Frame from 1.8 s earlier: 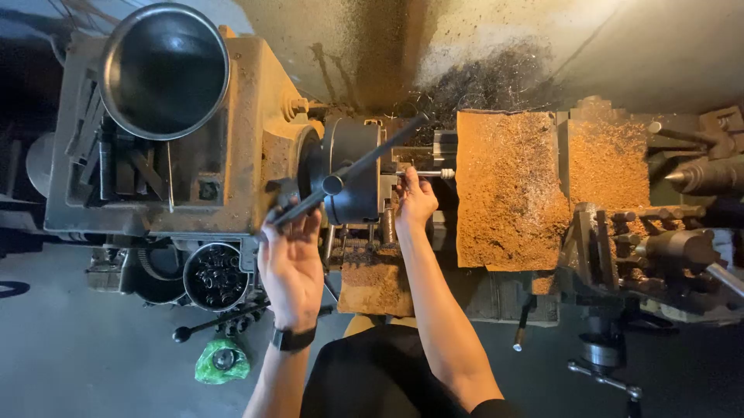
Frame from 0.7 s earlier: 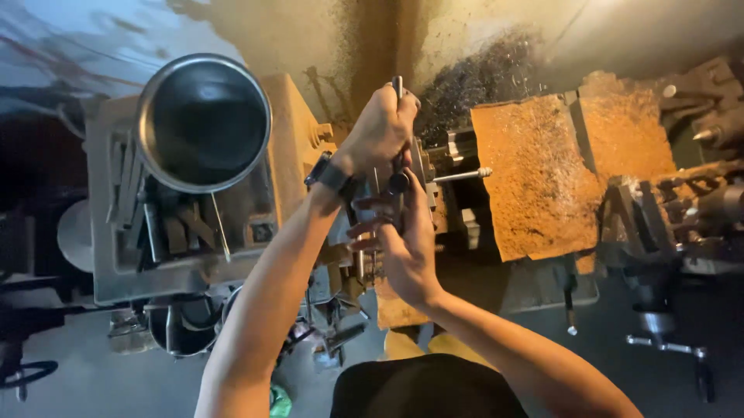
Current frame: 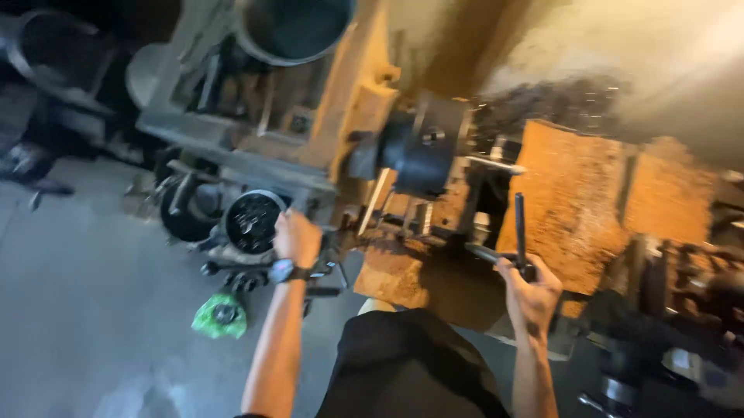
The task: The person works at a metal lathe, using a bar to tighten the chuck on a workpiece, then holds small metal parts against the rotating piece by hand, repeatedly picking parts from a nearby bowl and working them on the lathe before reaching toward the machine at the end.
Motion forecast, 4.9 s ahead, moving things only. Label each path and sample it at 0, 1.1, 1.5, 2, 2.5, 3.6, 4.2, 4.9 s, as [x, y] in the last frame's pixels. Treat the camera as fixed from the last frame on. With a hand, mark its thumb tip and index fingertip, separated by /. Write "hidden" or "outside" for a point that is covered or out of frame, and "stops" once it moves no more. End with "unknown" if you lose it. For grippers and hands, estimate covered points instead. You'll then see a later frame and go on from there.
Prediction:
T-handle chuck key: [521, 262] [533, 272] [532, 274] [533, 272] [504, 207] [446, 66] [446, 122] [556, 282]
left hand: [309, 220]/[291, 215] [331, 224]/[320, 210] [416, 253]/[413, 240] [431, 218]/[433, 199] [418, 189]/[418, 167] [404, 80]/[401, 85] [367, 219]/[356, 208] [301, 218]/[294, 223]
right hand: [504, 259]/[506, 257] [517, 268]/[518, 266] [516, 271]/[517, 267] [519, 267]/[519, 267] [501, 209]/[503, 193] [456, 56]/[490, 54] [464, 131]/[458, 122] [539, 276]/[538, 270]

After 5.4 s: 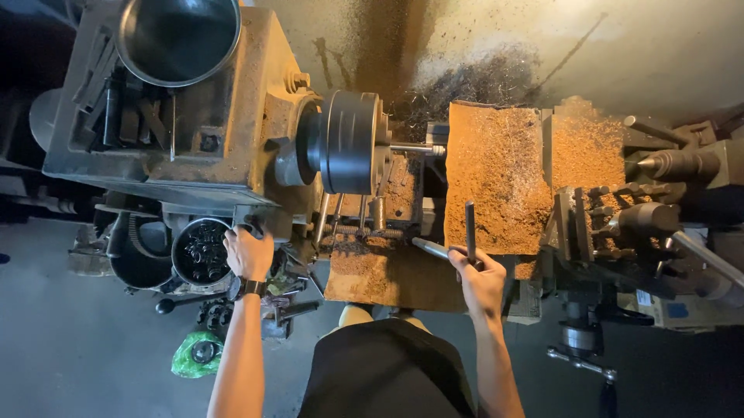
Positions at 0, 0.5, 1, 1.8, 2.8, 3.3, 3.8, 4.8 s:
T-handle chuck key: [468, 255] [469, 257] [468, 254] [467, 254] [431, 139] [447, 130] [480, 234] [472, 245]
left hand: [266, 227]/[243, 233] [255, 244]/[246, 223] [254, 242]/[248, 230] [308, 224]/[295, 201] [349, 178]/[360, 141] [349, 181]/[360, 141] [255, 240]/[246, 249] [281, 230]/[268, 215]
right hand: [454, 253]/[452, 248] [455, 254]/[454, 249] [454, 251]/[452, 245] [453, 251]/[451, 247] [428, 137]/[432, 135] [439, 125]/[445, 119] [472, 224]/[467, 223] [461, 234]/[457, 234]

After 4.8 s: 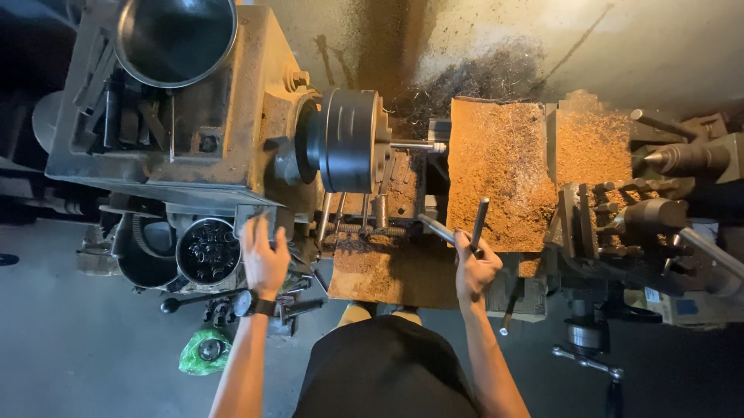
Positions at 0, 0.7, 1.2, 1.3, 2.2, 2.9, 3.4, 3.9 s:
T-handle chuck key: [472, 244] [454, 241] [364, 134] [360, 115] [348, 74] [319, 103] [338, 80] [336, 105]
steel extension pipe: [324, 217] [324, 217] [324, 217] [324, 217] hidden [316, 227] [336, 228] hidden
left hand: [280, 230]/[267, 215] [378, 276]/[376, 265] [345, 282]/[347, 278] [333, 278]/[335, 272] [307, 175]/[295, 127] [280, 117]/[277, 121] [302, 94]/[300, 98] [307, 119]/[307, 115]
right hand: [461, 233]/[457, 232] [448, 233]/[449, 232] [371, 143]/[347, 115] [367, 110]/[347, 101] [336, 84]/[338, 81] [309, 254]/[312, 253] [329, 266]/[336, 270] unknown

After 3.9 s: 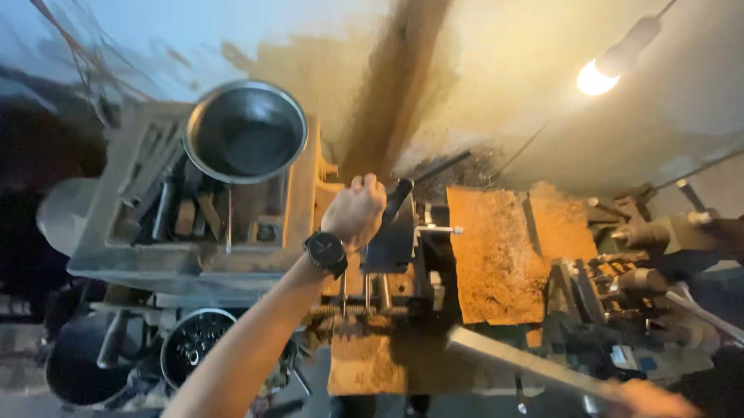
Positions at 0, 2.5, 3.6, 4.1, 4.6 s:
T-handle chuck key: [401, 190] [397, 383] [351, 301] hidden hidden
left hand: [374, 202]/[372, 198] [404, 386]/[396, 383] [359, 313]/[353, 312] [356, 302]/[348, 304] [386, 370]/[382, 360]

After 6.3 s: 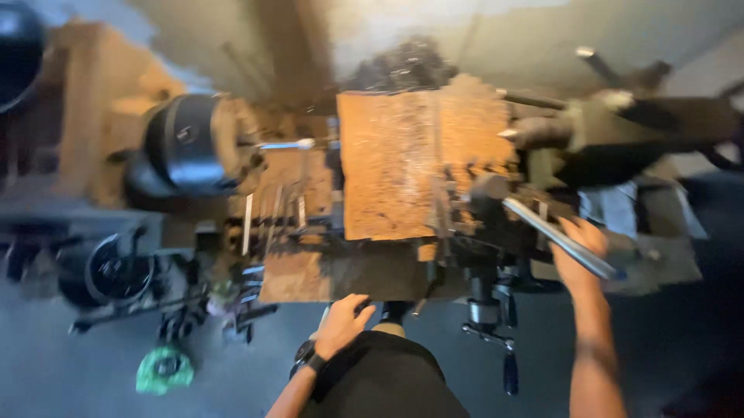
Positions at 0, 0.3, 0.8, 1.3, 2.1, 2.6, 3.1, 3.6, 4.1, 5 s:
empty steel bowl: [14, 52] [14, 52] [14, 52] [14, 52] [14, 52] [14, 52] [14, 52] [14, 52] outside outside
lathe switch lever: [133, 246] [133, 246] [133, 246] [130, 242] [151, 240] stops
left hand: [371, 309]/[366, 298] [342, 298]/[337, 292] [144, 281]/[145, 285] [131, 248]/[125, 256] [110, 286]/[113, 294] [133, 269]/[130, 263] [123, 267]/[117, 269] outside outside/[14, 118] outside
right hand: [551, 241]/[562, 224] [468, 302]/[473, 296] [238, 275]/[233, 259] [260, 292]/[261, 278] [174, 286]/[172, 276] [202, 289]/[204, 278] [185, 289]/[184, 278] [103, 306]/[96, 297] [163, 334]/[166, 328] [171, 307]/[184, 306]

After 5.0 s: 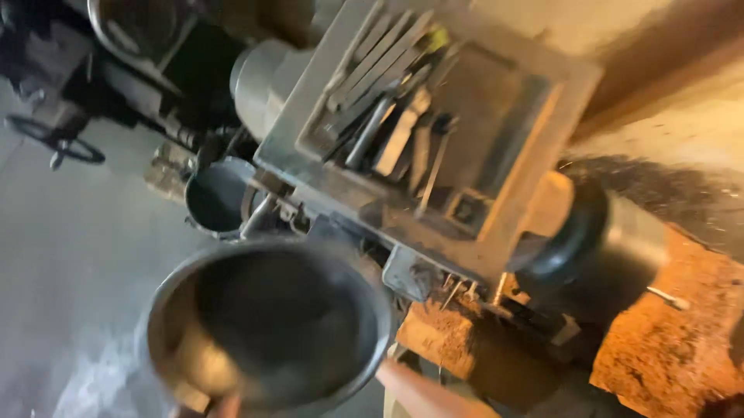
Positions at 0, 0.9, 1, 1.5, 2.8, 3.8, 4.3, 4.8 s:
empty steel bowl: [267, 325] [519, 75] [523, 100] stops
steel bowl of small metal parts: hidden [372, 358] [369, 359] [339, 318] [323, 258] stops
small metal ring part: hidden hidden hidden hidden hidden [692, 324] [667, 298] [672, 296]
left hand: [260, 364]/[264, 329] [443, 135]/[420, 136] [375, 220]/[364, 215] [328, 358]/[336, 353] [326, 261]/[321, 252] [684, 358]/[711, 322] [669, 301]/[687, 290] [686, 301]/[691, 288]
right hand: [339, 316]/[345, 317] [411, 375]/[406, 374] [410, 375]/[406, 380] [379, 330]/[384, 339] [467, 380]/[461, 375] [691, 343]/[681, 327] [653, 295]/[645, 288] [661, 296]/[651, 284]

